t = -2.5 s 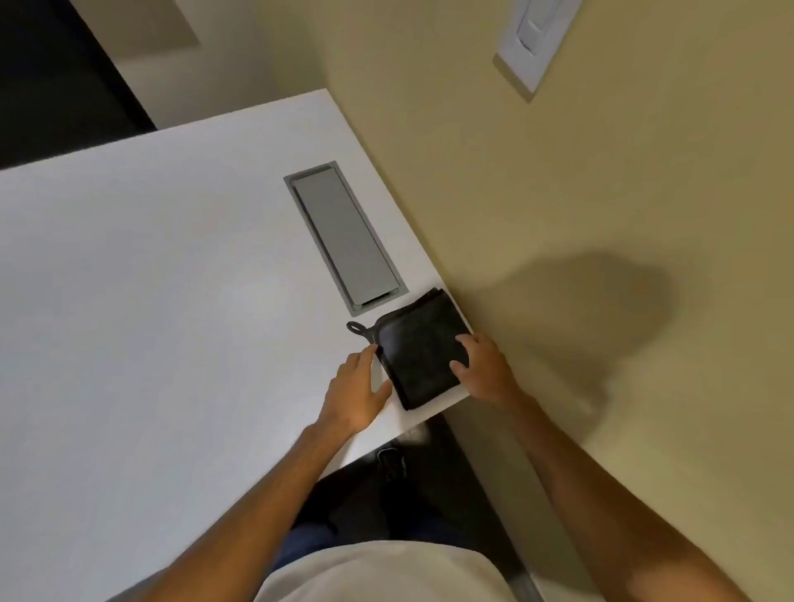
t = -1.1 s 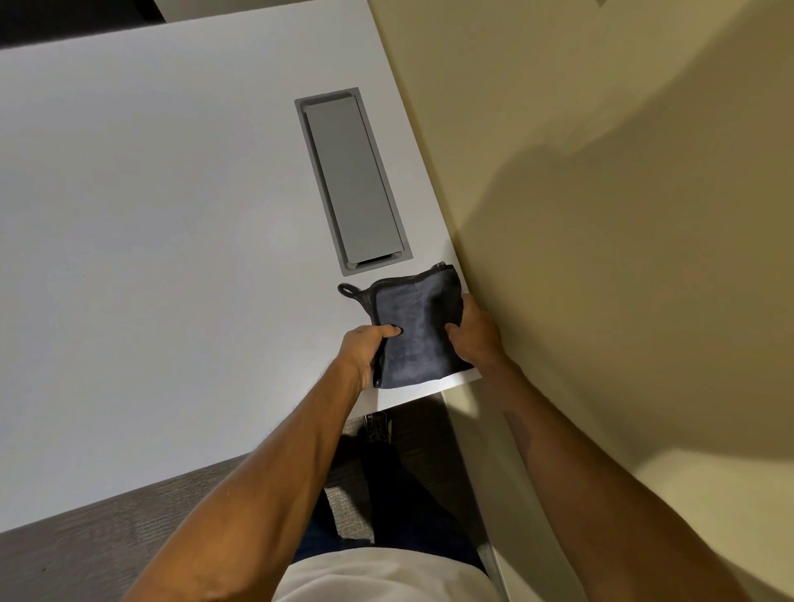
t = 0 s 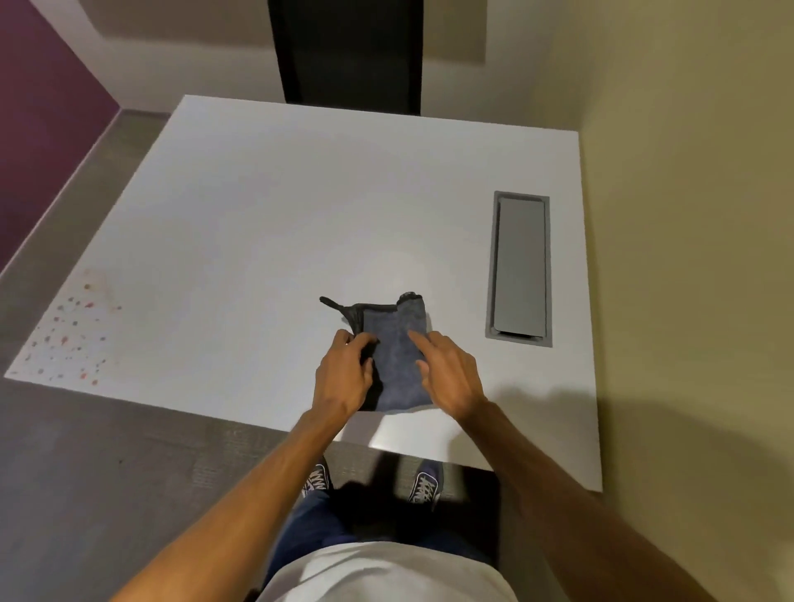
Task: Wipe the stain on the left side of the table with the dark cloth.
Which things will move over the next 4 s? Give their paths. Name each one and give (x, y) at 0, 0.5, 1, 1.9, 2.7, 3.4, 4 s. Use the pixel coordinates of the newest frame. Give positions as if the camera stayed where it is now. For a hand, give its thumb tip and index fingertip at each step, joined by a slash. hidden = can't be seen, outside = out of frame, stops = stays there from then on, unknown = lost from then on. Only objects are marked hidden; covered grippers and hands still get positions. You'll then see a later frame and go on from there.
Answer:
dark gray folded cloth: (393, 355) (209, 358) (79, 368) (82, 350) (71, 299) (31, 284) (67, 280)
left hand: (368, 357)/(373, 338) (191, 365)/(191, 341) (58, 384)/(61, 369) (147, 373)/(115, 338) (115, 303)/(109, 289) (72, 275)/(55, 268) (104, 289)/(115, 275)
right hand: (422, 358)/(413, 328) (246, 354)/(238, 324) (123, 360)/(125, 344) (157, 317)/(161, 295) (151, 319)/(155, 289) stops

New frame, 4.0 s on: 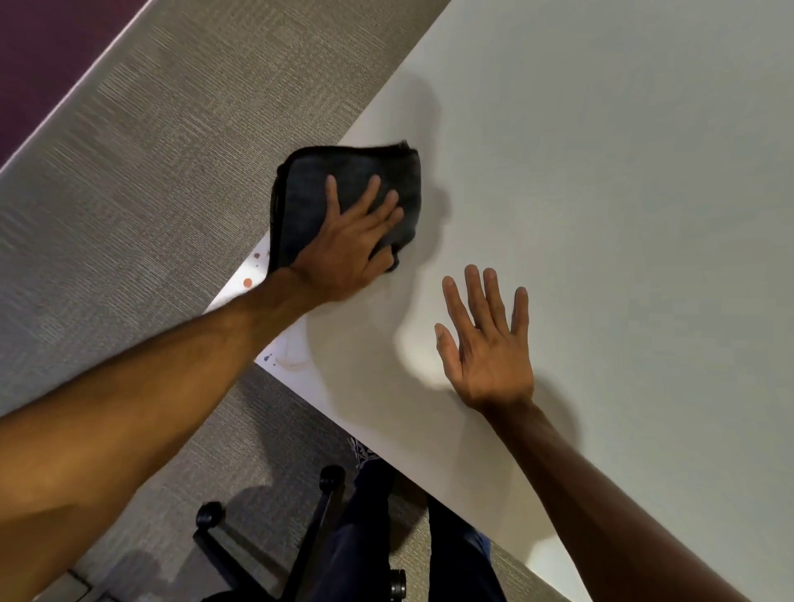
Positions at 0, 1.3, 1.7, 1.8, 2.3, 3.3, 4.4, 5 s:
dark gray folded cloth: (345, 211) (308, 270) (322, 245) (326, 212) (320, 269) (318, 277) (321, 293) (329, 197)
left hand: (390, 249)/(393, 213) (359, 318)/(347, 275) (383, 262)/(370, 216) (385, 213)/(369, 169) (365, 326)/(355, 271) (365, 328)/(346, 280) (376, 337)/(354, 292) (385, 200)/(354, 164)

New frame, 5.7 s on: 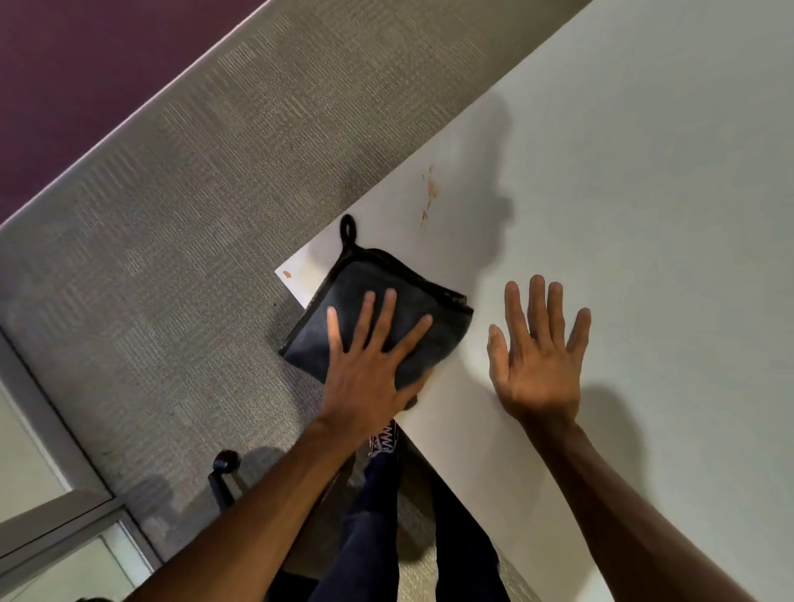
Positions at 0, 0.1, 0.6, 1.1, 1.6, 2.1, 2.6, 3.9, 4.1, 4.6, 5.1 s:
dark gray folded cloth: (376, 325) (368, 307) (339, 267) (354, 323) (293, 258) (385, 312) (399, 227) (404, 223) (398, 273) (403, 206) (401, 236)
left hand: (423, 373)/(420, 313) (419, 336)/(410, 282) (390, 271)/(365, 221) (397, 373)/(372, 316) (329, 266)/(296, 230) (449, 347)/(419, 290) (473, 220)/(432, 190) (430, 194)/(429, 193) (424, 260)/(427, 259) (425, 182)/(426, 183) (421, 212)/(426, 211)

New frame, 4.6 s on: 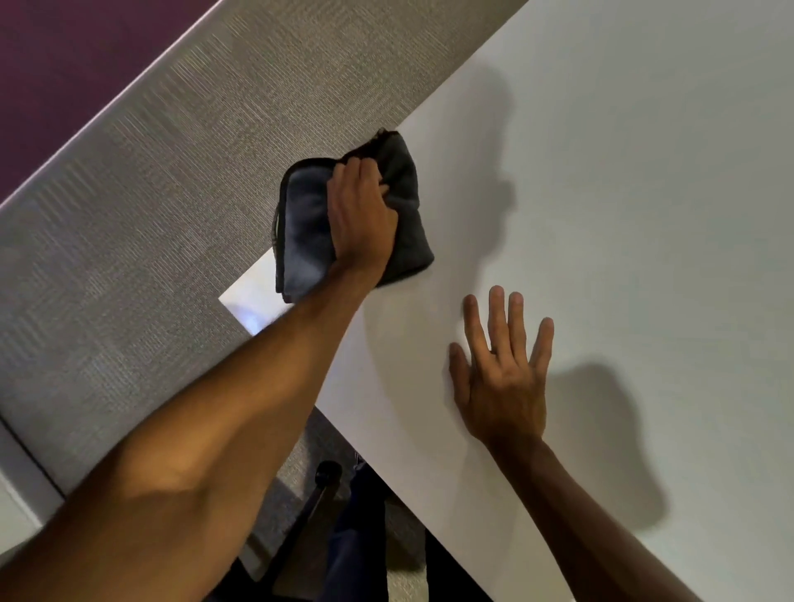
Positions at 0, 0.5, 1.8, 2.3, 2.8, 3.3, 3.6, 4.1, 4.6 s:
dark gray folded cloth: (351, 220) (351, 252) (350, 271) (271, 277) (277, 285) (274, 289) (297, 288) (349, 280) (340, 260)
left hand: (372, 193)/(374, 193) (370, 225)/(375, 224) (379, 264)/(383, 258) (274, 244)/(274, 240) (281, 248)/(266, 247) (286, 278)/(285, 264) (298, 267)/(312, 256) (337, 145)/(360, 145) (432, 160)/(478, 159)
right hand: (458, 343)/(481, 300) (460, 343)/(480, 298) (460, 342)/(484, 300) (459, 345)/(483, 297) (463, 335)/(484, 299) (328, 279)/(362, 276) (382, 306)/(385, 305) (342, 221)/(407, 231) (340, 215)/(388, 220)

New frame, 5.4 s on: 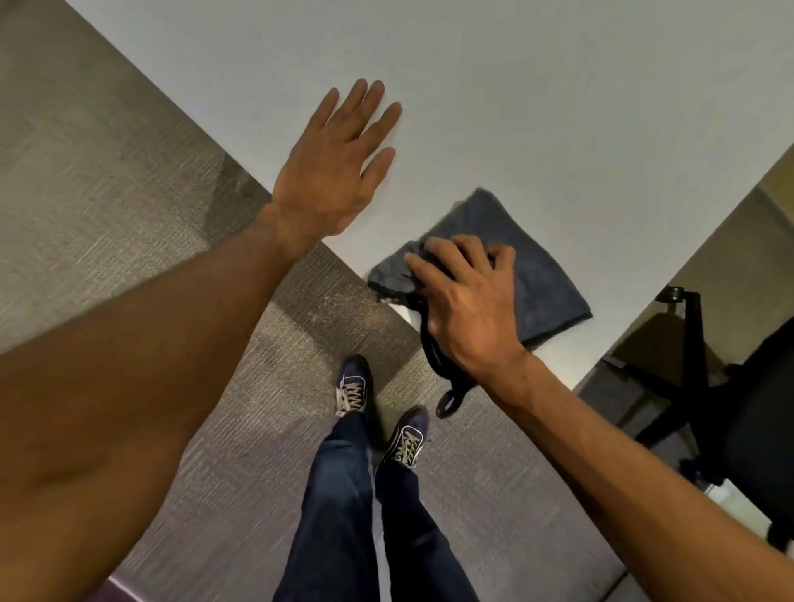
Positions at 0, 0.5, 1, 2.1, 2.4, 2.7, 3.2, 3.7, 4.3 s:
dark gray folded cloth: (478, 285) (492, 331) (472, 316) (475, 324) (438, 259) (481, 293) (486, 305) (521, 291) (507, 264)
right hand: (430, 282)/(417, 253) (458, 327)/(440, 300) (433, 311)/(419, 288) (430, 329)/(421, 301) (391, 258)/(385, 244) (434, 289)/(420, 263) (448, 297)/(429, 266) (483, 270)/(470, 244) (469, 238)/(468, 211)

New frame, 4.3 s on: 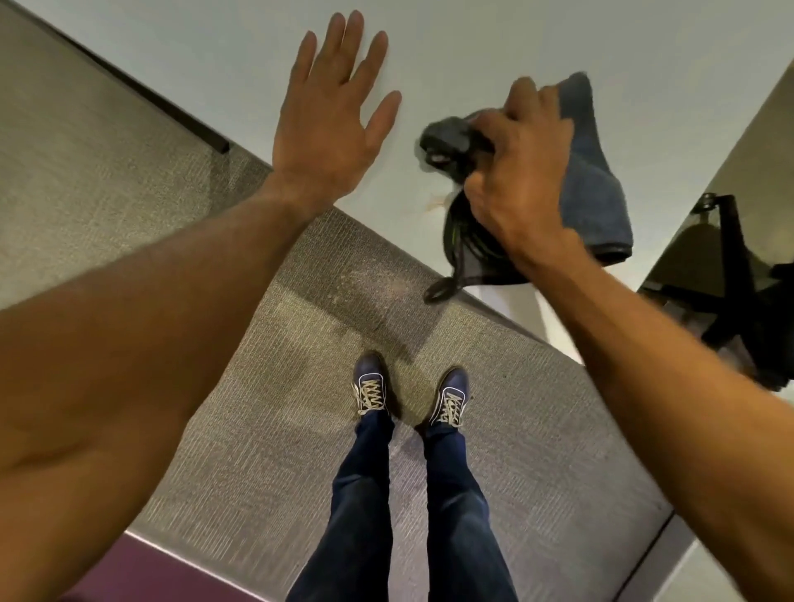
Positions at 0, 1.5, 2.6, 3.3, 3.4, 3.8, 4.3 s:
dark gray folded cloth: (533, 186) (516, 231) (512, 213) (499, 192) (463, 164) (547, 239) (551, 146)
right hand: (488, 165)/(480, 137) (469, 224)/(455, 207) (461, 200)/(450, 187) (445, 190)/(433, 150) (411, 176)/(392, 146) (521, 264)/(481, 235) (505, 154)/(486, 112)

